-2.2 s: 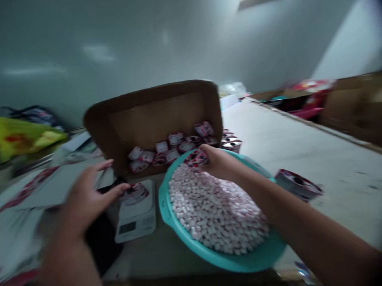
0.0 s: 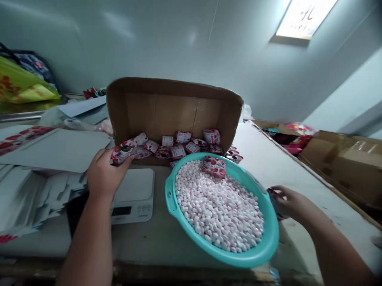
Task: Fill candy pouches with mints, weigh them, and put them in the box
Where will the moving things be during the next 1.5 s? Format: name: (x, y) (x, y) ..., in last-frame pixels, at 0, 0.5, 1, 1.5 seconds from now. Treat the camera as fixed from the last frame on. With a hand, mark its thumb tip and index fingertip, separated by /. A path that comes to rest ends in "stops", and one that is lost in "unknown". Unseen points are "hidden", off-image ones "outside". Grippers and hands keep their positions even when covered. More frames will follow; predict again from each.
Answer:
red and pink candy pouch: (124, 151) (117, 152) (106, 151) (102, 151)
left hand: (131, 155)/(122, 149) (126, 156)/(117, 151) (115, 154)/(106, 148) (111, 153)/(104, 149)

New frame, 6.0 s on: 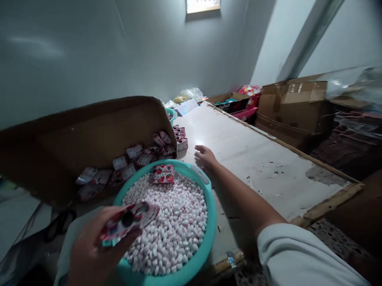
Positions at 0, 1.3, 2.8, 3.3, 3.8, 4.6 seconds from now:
red and pink candy pouch: (129, 222) (57, 251) (52, 252) (42, 257) (24, 255) (206, 154)
left hand: (134, 229)/(125, 215) (66, 253)/(44, 236) (38, 271)/(14, 255) (58, 260)/(24, 245) (56, 252)/outside (152, 194)/(155, 187)
right hand: (193, 150)/(193, 148) (199, 159)/(200, 158) unknown

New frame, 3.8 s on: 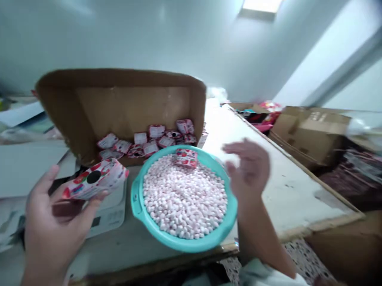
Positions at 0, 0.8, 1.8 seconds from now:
red and pink candy pouch: (95, 180) (230, 149) (206, 132)
red and pink candy pouch: (186, 159) (186, 159) (175, 161)
left hand: (109, 189)/(56, 163) (181, 169)/(181, 164) (174, 172)/(169, 146)
right hand: (231, 158)/(241, 139) (228, 148)/(228, 146) (179, 162)/(168, 158)

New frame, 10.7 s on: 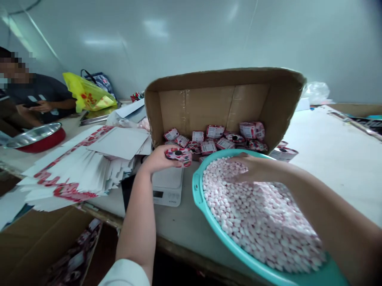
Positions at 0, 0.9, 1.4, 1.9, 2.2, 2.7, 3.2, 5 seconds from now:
red and pink candy pouch: (178, 156) (168, 163) (159, 145) (158, 146) (158, 145) (155, 145) (153, 145) (166, 152)
left hand: (185, 164)/(183, 152) (170, 170)/(172, 157) (164, 149)/(160, 138) (166, 146)/(160, 141) (165, 144)/(159, 143) (162, 145)/(157, 144) (159, 144)/(155, 144) (170, 156)/(167, 154)
right hand: (233, 177)/(228, 162) (236, 173)/(233, 170) (236, 170)/(233, 169) (232, 173)/(228, 167) (230, 163)/(228, 160) (183, 215)/(176, 207) (183, 221)/(176, 208) unknown

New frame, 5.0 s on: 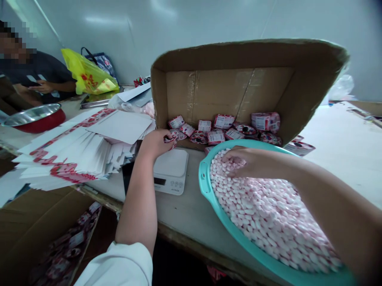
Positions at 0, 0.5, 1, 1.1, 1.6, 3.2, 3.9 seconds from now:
red and pink candy pouch: (170, 138) (173, 144) (172, 154) (172, 154) (172, 153) (172, 153) (174, 151)
left hand: (175, 142)/(172, 140) (178, 147)/(172, 148) (176, 157)/(172, 149) (179, 159)/(176, 145) (182, 138)/(176, 126) (157, 116)/(160, 124) (178, 159)/(175, 151)

